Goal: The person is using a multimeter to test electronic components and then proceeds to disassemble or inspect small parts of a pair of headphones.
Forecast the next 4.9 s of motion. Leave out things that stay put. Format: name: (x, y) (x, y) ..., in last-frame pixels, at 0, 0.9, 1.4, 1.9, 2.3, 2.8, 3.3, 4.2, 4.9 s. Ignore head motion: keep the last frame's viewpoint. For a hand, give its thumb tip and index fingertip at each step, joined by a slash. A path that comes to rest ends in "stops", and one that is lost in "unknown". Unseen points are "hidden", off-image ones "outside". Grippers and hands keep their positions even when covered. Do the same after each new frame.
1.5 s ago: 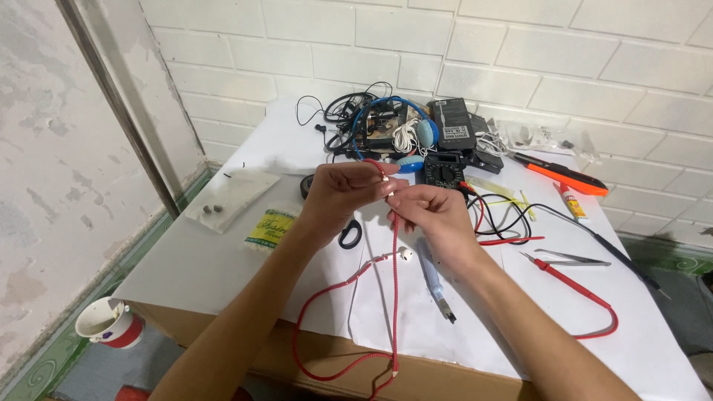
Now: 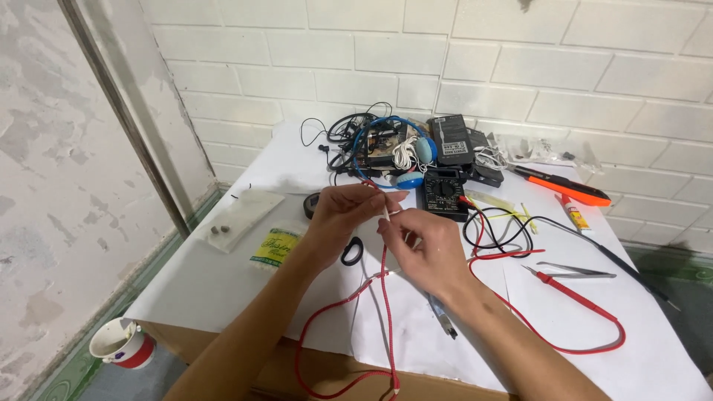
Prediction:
red wired earphones with white earbuds and inline remote: (384, 256) (389, 261) (389, 264) (388, 267) (386, 267) (383, 272) (388, 270) (389, 260) (384, 263)
left hand: (387, 199)/(395, 202) (387, 209)/(389, 211) (387, 211)/(397, 208) (386, 216)/(396, 212) (381, 210)/(389, 205) (385, 218)/(391, 220) (385, 222)/(392, 213) (398, 227)/(397, 217) (392, 213)/(397, 212)
right hand: (385, 223)/(387, 240) (391, 226)/(396, 244) (389, 229)/(397, 249) (386, 234)/(401, 258) (387, 233)/(402, 254) (383, 241)/(397, 257) (389, 230)/(398, 250) (392, 224)/(396, 226) (388, 234)/(394, 237)

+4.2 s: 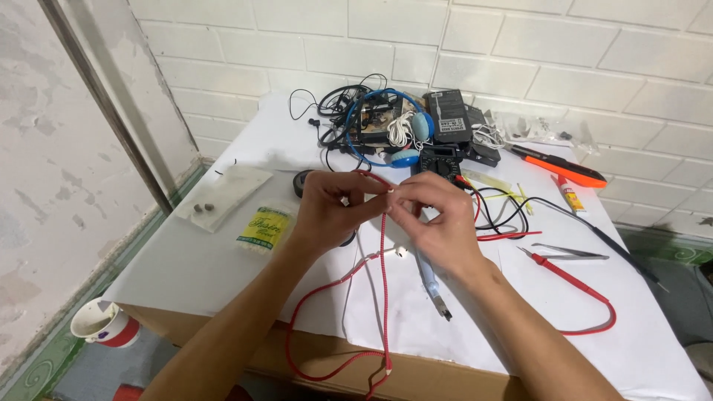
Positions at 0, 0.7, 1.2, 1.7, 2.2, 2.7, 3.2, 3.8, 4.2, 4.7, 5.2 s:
red wired earphones with white earbuds and inline remote: (383, 239) (377, 243) (375, 236) (360, 233) (369, 240) (381, 237) (391, 234) (400, 252) (404, 247) (401, 243) (413, 239)
left hand: (393, 206)/(393, 195) (386, 190)/(392, 190) (378, 172)/(385, 180) (368, 158)/(375, 179) (379, 163)/(387, 180) (376, 167)/(378, 187) (368, 159)/(368, 181) (381, 192)/(368, 220) (379, 189)/(378, 212) (378, 189)/(378, 205) (382, 185)/(388, 181)
right hand: (387, 203)/(391, 204) (381, 212)/(387, 216) (379, 204)/(377, 206) (390, 202)/(386, 200) (372, 215)/(371, 216) (377, 205)/(373, 206) (386, 196)/(379, 207) (394, 201)/(392, 223) (401, 202)/(393, 213) (405, 208)/(390, 209) (418, 189)/(409, 177)

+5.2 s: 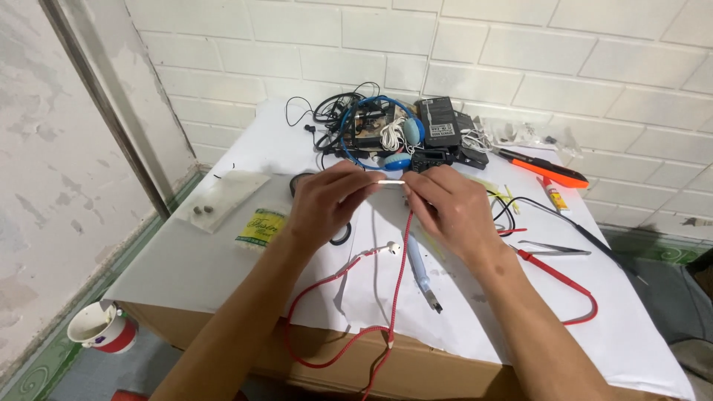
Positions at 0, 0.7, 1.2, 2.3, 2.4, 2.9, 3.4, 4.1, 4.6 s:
red wired earphones with white earbuds and inline remote: (405, 234) (401, 236) (395, 243) (407, 259) (405, 261) (396, 259) (390, 258) (392, 267) (398, 264)
left hand: (376, 184)/(381, 180) (377, 184)/(380, 185) (378, 183)/(377, 191) (381, 213)/(376, 223) (381, 216)/(379, 221) (386, 224)/(367, 240) (386, 220)/(367, 241) (385, 214)/(365, 240) (382, 208)/(385, 218)
right hand: (409, 187)/(401, 177) (395, 195)/(397, 191) (387, 207)/(391, 198) (398, 234)/(395, 246) (398, 234)/(396, 248) (400, 220)/(398, 229) (429, 180)/(419, 197) (386, 239)/(381, 250) (392, 232)/(389, 251)

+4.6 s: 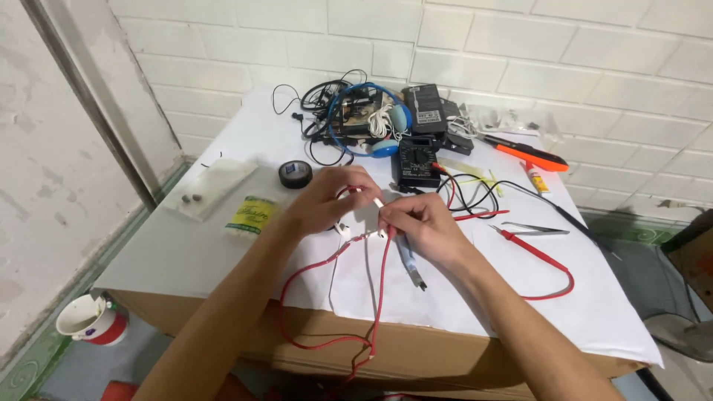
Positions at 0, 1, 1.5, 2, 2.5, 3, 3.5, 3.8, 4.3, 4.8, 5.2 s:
left hand: (371, 193)/(374, 203) (378, 198)/(374, 211) (375, 192)/(377, 195) (372, 193)/(375, 197) (371, 202)/(371, 205) (376, 204)/(374, 206) (374, 198)/(370, 213) (374, 195)/(374, 207) (377, 200)/(378, 214) (372, 207)/(375, 214) (374, 209)/(377, 214)
right hand: (381, 216)/(378, 234) (382, 217)/(376, 229) (388, 212)/(379, 214) (392, 209)/(384, 213) (385, 215)/(377, 223) (383, 215)/(377, 226) (382, 215)/(374, 227) (385, 212)/(376, 221) (388, 218)/(383, 229) (390, 223)/(391, 228) (388, 222)/(394, 235)

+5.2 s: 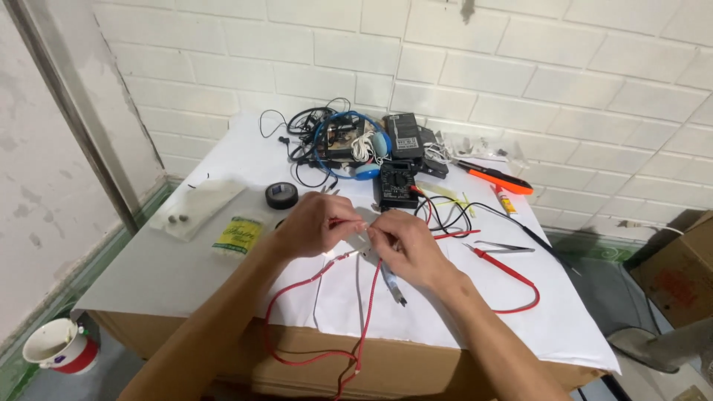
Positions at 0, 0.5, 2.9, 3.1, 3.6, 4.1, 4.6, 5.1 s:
red wired earphones with white earbuds and inline remote: (378, 270) (318, 350) (321, 373) (323, 379) (399, 350) (327, 393) outside outside
left hand: (360, 225)/(362, 229) outside unknown
right hand: (372, 236)/(378, 248) outside outside (354, 352)/(347, 354) (395, 273)/(389, 271) outside/(379, 397) outside outside

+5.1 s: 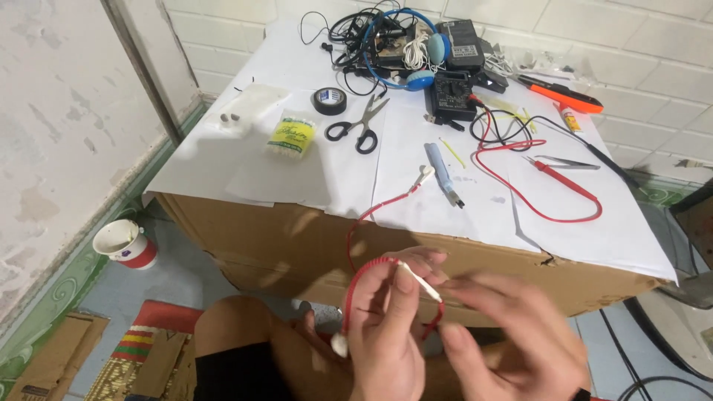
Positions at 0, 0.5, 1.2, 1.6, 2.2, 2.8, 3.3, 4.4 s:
red wired earphones with white earbuds and inline remote: (399, 265) (454, 321) (447, 347) (417, 352) (414, 349) (418, 344) (418, 341) (425, 346)
left hand: (412, 279)/(429, 281) (443, 336)/(447, 345) (452, 361)/(452, 331) outside outside outside outside (442, 353)/(444, 356)
right hand: (446, 317)/(459, 292) (482, 326)/(485, 313) (480, 362)/(483, 359) outside outside outside outside (467, 356)/(467, 358)

